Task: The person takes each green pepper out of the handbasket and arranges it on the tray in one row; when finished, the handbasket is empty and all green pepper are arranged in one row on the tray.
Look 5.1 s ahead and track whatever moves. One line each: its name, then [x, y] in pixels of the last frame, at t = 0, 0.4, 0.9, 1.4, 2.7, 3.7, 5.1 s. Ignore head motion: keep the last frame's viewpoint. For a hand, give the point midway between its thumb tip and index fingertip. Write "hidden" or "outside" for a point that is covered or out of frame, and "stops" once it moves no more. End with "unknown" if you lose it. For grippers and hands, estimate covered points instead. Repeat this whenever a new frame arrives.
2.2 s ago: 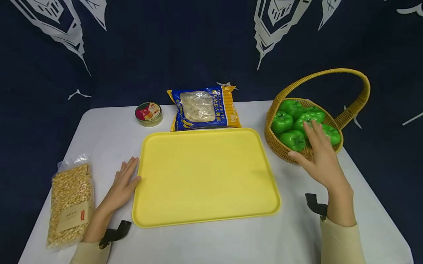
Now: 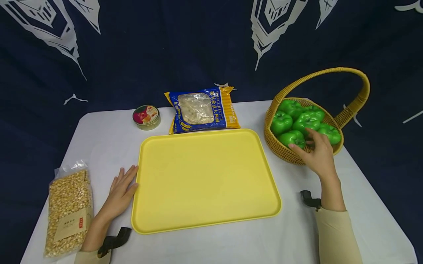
green bell pepper: [292, 140] [292, 140] [292, 140] [292, 139] [283, 132] [169, 152] [142, 166]
right hand: [304, 136] [302, 137] [299, 135] [300, 134] [290, 128] [169, 150] [147, 165]

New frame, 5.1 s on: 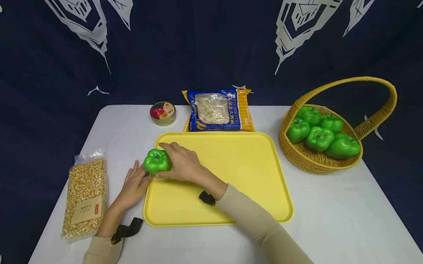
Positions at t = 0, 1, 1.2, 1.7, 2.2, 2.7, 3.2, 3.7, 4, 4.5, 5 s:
right hand: [162, 160] [224, 152] [246, 149] [302, 142] [335, 135] [338, 136] [337, 135] [334, 135] [332, 135] stops

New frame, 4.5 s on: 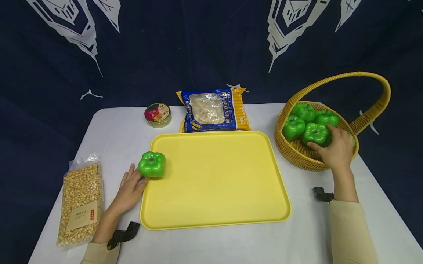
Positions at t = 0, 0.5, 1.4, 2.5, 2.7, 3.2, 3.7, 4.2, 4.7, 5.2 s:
green bell pepper: [316, 134] [316, 135] [318, 135] [291, 133] [264, 137] [203, 152] [180, 158] [180, 161] [177, 163] [177, 165]
right hand: [325, 134] [326, 133] [330, 133] [302, 134] [274, 137] [211, 152] [188, 157] [187, 160] [184, 162] [184, 163]

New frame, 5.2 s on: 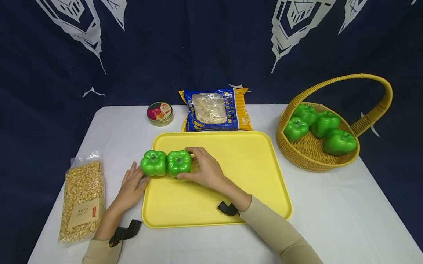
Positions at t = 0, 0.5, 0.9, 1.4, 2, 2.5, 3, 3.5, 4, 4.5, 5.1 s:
green bell pepper: [296, 128] [296, 128] [296, 128] [296, 128] [296, 128] [296, 128] [296, 128] [296, 128] [296, 128] [299, 129] [314, 131]
right hand: [186, 162] [205, 153] [257, 137] [317, 120] [323, 120] [318, 122] [313, 124] [306, 124] [303, 125] [309, 125] [326, 129]

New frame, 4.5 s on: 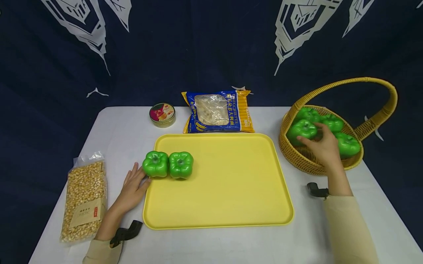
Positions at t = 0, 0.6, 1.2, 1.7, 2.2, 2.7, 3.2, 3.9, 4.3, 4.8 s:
green bell pepper: [302, 132] [317, 134] [293, 135] [240, 147] [213, 160] [206, 164] stops
right hand: [312, 128] [329, 132] [303, 135] [249, 147] [220, 159] [213, 164] [211, 163] [220, 159] [261, 151] [320, 140]

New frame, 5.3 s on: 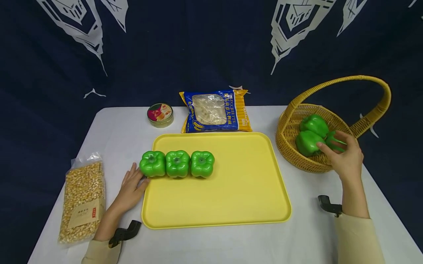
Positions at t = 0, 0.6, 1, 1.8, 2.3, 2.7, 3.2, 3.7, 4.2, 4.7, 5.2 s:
green bell pepper: [309, 143] [309, 143] [309, 143] [310, 143] [309, 142] [311, 143] [318, 142] [324, 142] [330, 139] [314, 135] [271, 145]
right hand: [333, 137] [331, 137] [328, 137] [319, 140] [316, 140] [319, 139] [328, 137] [337, 137] [340, 131] [324, 131] [275, 141]

